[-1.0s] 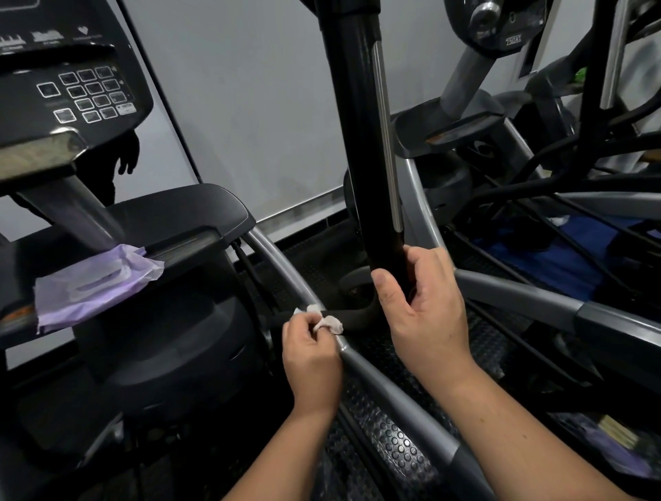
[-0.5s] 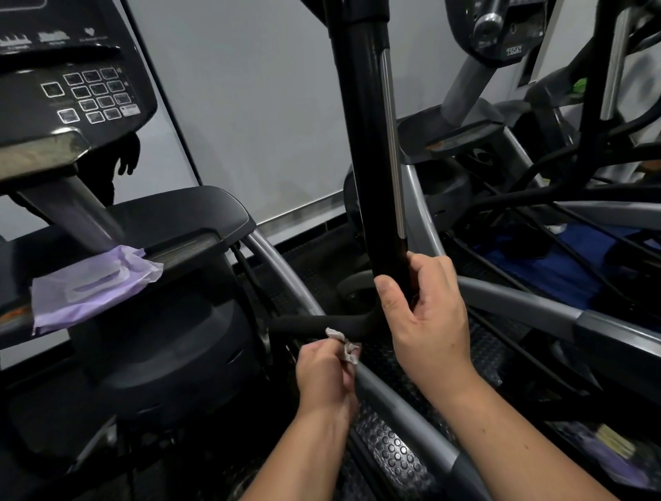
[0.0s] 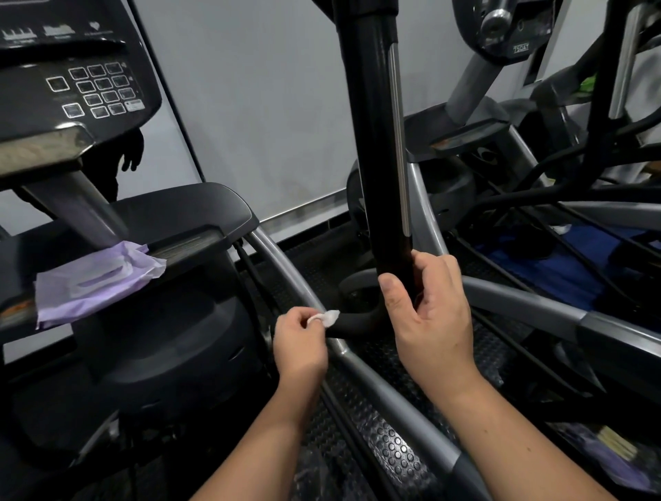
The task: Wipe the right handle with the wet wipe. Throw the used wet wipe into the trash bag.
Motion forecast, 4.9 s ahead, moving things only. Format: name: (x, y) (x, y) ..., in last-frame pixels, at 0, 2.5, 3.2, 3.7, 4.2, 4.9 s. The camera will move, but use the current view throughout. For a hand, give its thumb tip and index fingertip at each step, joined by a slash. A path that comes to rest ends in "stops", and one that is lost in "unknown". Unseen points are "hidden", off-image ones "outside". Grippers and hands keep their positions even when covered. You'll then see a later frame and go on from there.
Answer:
crumpled white wet wipe: (326, 318) (245, 380) (246, 496) outside (253, 491) (240, 493)
left hand: (320, 318)/(325, 313) (245, 387)/(253, 381) (232, 500)/(241, 490) outside (244, 496)/(250, 488) (217, 493)/outside
right hand: (389, 274)/(399, 255) (255, 387)/(246, 378) (262, 474)/(264, 479) (264, 491)/(265, 496) (258, 499)/outside (256, 500)/(251, 500)

